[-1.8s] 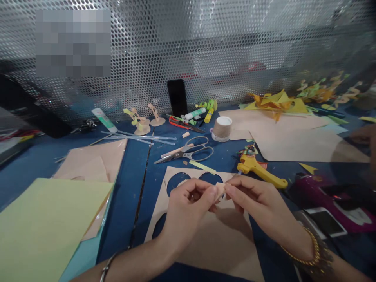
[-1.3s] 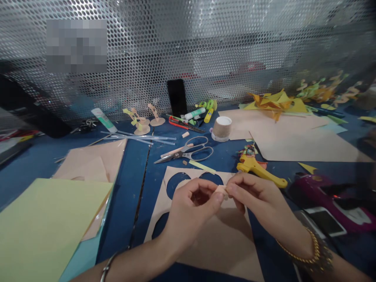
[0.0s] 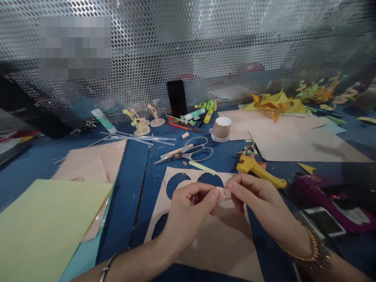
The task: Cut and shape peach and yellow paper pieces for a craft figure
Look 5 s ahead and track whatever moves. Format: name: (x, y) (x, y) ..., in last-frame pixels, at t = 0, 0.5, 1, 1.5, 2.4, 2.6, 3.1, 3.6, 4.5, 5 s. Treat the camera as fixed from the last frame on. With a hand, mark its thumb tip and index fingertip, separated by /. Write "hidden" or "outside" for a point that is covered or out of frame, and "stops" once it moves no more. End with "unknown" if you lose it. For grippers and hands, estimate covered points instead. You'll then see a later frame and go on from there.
left hand: (219, 191)/(222, 199) (220, 191)/(223, 202) (218, 191)/(220, 199) (218, 190)/(218, 199) (220, 194)/(221, 199) (220, 194)/(222, 199) (216, 190)/(220, 204) (216, 188)/(218, 197) (214, 186)/(217, 193) (215, 186)/(219, 191)
right hand: (227, 183)/(229, 199) (223, 187)/(227, 196) (223, 186)/(227, 198) (223, 184)/(226, 197) (223, 187)/(225, 198) (224, 186)/(226, 197) (224, 184)/(226, 196) (222, 189)/(223, 198) (222, 192)/(222, 200) (223, 189)/(223, 197)

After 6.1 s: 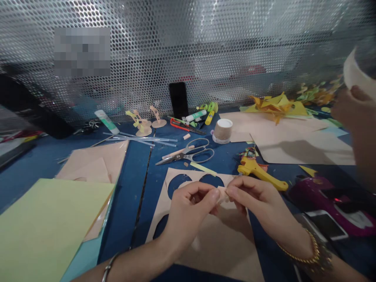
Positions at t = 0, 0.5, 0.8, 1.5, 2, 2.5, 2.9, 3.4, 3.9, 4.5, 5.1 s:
left hand: (217, 191)/(219, 198) (222, 194)/(223, 201) (220, 195)/(221, 202) (210, 195)/(218, 194) (210, 197)/(216, 196) (218, 191)/(221, 195) (221, 191)/(224, 195) (219, 191)/(224, 204) (221, 192)/(218, 193) (219, 192)/(219, 194) (219, 192)/(221, 196)
right hand: (226, 187)/(229, 200) (225, 188)/(228, 200) (224, 187)/(227, 198) (231, 202)/(232, 205) (231, 202)/(231, 207) (228, 185)/(226, 194) (225, 187)/(226, 196) stops

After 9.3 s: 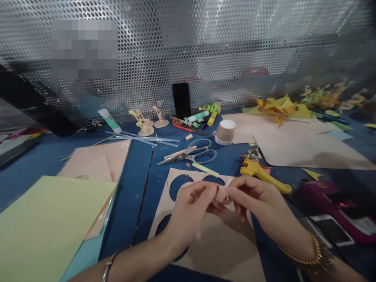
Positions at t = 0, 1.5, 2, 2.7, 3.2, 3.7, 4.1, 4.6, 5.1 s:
folded peach paper strip: (222, 193) (225, 190) (225, 192) (223, 191) (224, 191) (225, 189) (226, 190) (221, 186) (220, 187)

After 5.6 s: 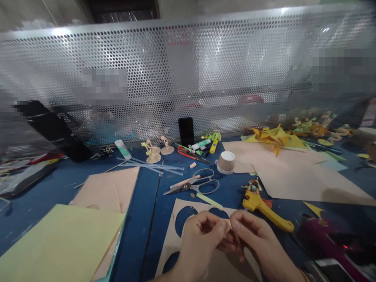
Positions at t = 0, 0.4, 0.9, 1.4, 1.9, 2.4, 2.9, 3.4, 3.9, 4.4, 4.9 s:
folded peach paper strip: (227, 224) (227, 221) (228, 217) (228, 220) (227, 222) (227, 224) (227, 222) (224, 224) (222, 218) (229, 243) (240, 231)
left hand: (230, 219)/(226, 229) (227, 221)/(227, 230) (229, 221)/(230, 230) (228, 220)/(228, 229) (225, 219)/(226, 230) (225, 221)/(226, 229) (227, 224)/(229, 229) (221, 216)/(224, 224) (224, 220)/(225, 225) (224, 222)/(228, 230) (228, 229)/(232, 230)
right hand: (230, 220)/(233, 236) (226, 219)/(231, 234) (229, 218)/(234, 234) (228, 219)/(232, 234) (230, 218)/(234, 231) (229, 219)/(233, 230) (229, 220)/(234, 233) (227, 228)/(229, 239) (232, 231)/(221, 224) (230, 239)/(227, 237) (230, 225)/(231, 216)

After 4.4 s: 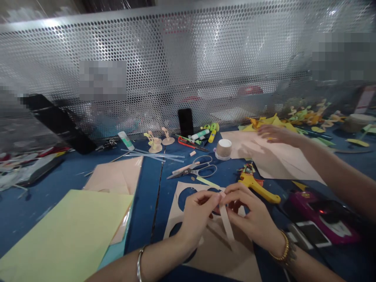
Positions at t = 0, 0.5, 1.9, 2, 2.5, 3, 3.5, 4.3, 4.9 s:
folded peach paper strip: (224, 210) (233, 201) (231, 192) (230, 196) (229, 194) (228, 194) (229, 194) (230, 198) (229, 199)
left hand: (220, 195)/(223, 201) (223, 200)/(226, 201) (226, 205)/(227, 206) (227, 207)/(228, 206) (224, 199)/(225, 201) (225, 196)/(226, 202) (224, 197)/(225, 203) (227, 201)/(229, 208) (224, 202)/(226, 207)
right hand: (225, 207)/(222, 206) (224, 196)/(226, 191) (226, 190)/(230, 202) (227, 188)/(232, 201) (227, 189)/(232, 202) (226, 189)/(232, 203) (225, 190)/(232, 204) (224, 193)/(230, 206) (228, 190)/(233, 202)

